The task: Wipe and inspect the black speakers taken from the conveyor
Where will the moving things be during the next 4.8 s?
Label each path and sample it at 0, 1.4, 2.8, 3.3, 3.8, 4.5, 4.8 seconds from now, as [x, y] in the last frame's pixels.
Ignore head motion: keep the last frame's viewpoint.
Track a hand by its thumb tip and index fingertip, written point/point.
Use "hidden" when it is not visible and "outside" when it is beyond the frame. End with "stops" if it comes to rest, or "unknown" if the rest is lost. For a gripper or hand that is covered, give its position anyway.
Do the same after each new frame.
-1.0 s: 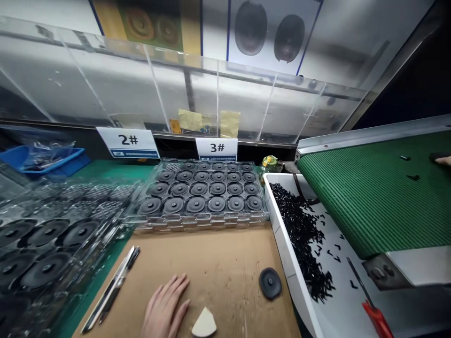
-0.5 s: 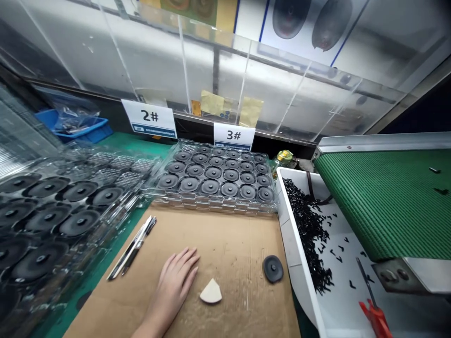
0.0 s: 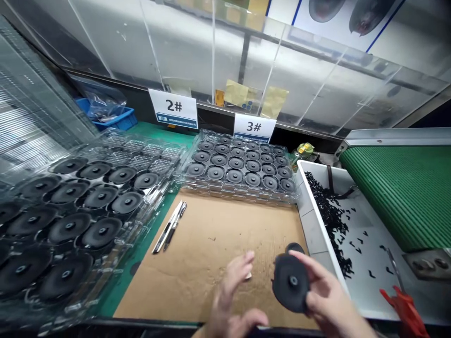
black oval speaker: [292, 282] [199, 270] [204, 261] [204, 261] [204, 260] [202, 273] [209, 279]
white wedge sponge: [248, 275] [243, 274] [205, 272] [207, 265] [206, 258] [208, 279] [211, 283]
left hand: [261, 322]/[244, 268] [190, 273]/[197, 256] [206, 268]/[199, 252] [203, 266]/[199, 251] [202, 265]/[200, 250] [208, 277]/[206, 253] [213, 285]/[212, 260]
right hand: [309, 298]/[292, 255] [242, 282]/[240, 262] [214, 269]/[208, 266] [214, 268]/[208, 265] [203, 263]/[196, 264] [204, 277]/[192, 276] [212, 290]/[199, 282]

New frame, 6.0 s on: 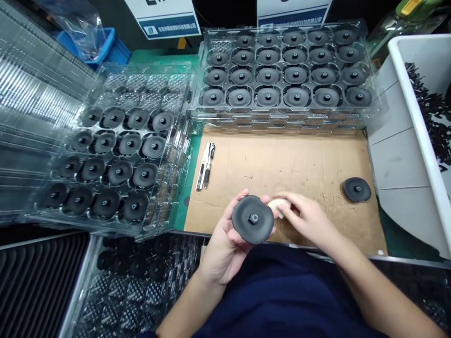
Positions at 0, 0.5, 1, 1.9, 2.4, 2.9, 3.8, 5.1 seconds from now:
black oval speaker: [253, 220] [259, 225] [257, 222] [252, 215] [247, 212] [246, 221] [248, 235] [251, 234]
white wedge sponge: [279, 207] [294, 194] [256, 205] [255, 213] [291, 201] [235, 232] [298, 201] [280, 213]
left hand: [244, 233]/[247, 194] [253, 232]/[259, 198] unknown
right hand: [282, 205]/[273, 199] [292, 207]/[281, 194] [273, 215]/[252, 213] [276, 221]/[262, 201] [291, 213]/[284, 189] [257, 245]/[235, 233] [300, 203]/[292, 192] [284, 210]/[275, 207]

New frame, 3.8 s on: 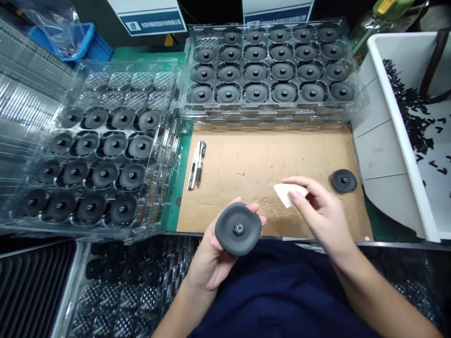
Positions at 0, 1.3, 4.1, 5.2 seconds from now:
black oval speaker: [238, 229] [242, 228] [245, 232] [227, 216]
white wedge sponge: [288, 193] [271, 207] hidden [219, 199]
left hand: [220, 237]/[240, 202] [217, 230]/[248, 204] [243, 230]/[248, 212] [237, 223]/[234, 194]
right hand: [289, 195]/[282, 185] [276, 204]/[267, 201] [246, 218]/[225, 219] [234, 224]/[217, 211]

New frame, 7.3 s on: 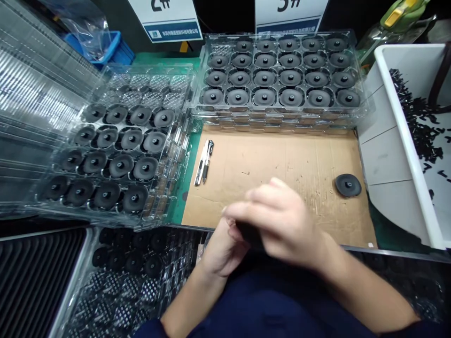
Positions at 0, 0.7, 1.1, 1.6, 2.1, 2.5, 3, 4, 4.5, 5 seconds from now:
black oval speaker: [250, 232] [240, 208] [229, 198] [231, 207] [231, 211] [249, 218] [257, 229] [264, 224] [267, 210] [275, 237]
white wedge sponge: hidden [280, 191] [281, 192] [282, 193] [277, 201] stops
left hand: [248, 220]/[255, 206] [227, 221]/[239, 191] [230, 212]/[230, 187] [209, 217]/[229, 187] [204, 210]/[237, 189] [257, 243]/[227, 193] [270, 253]/[236, 190] [275, 254]/[260, 187] [275, 239]/[263, 177] [281, 252]/[281, 198]
right hand: [254, 213]/[235, 211] [278, 203]/[269, 185] [233, 223]/[216, 213] [280, 195]/[272, 184] [281, 206]/[276, 194] [283, 207]/[279, 195] [280, 237]/[273, 219] [279, 236]/[277, 230] [280, 220]/[278, 214] [286, 238]/[295, 234]

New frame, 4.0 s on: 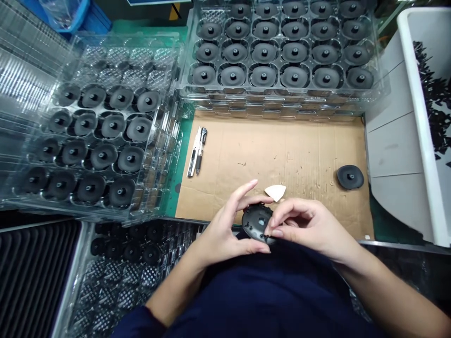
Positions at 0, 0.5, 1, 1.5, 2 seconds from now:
black oval speaker: [259, 223] [262, 207] [270, 237] [268, 246] [214, 235]
left hand: [269, 254]/[255, 181] [270, 238]/[259, 170] [276, 256]/[278, 192] [268, 258]/[274, 238] [219, 238]/[214, 238]
right hand: [274, 236]/[273, 229] [276, 219]/[274, 212] [282, 239]/[292, 235] [292, 213]/[293, 214] [246, 144]/[240, 145]

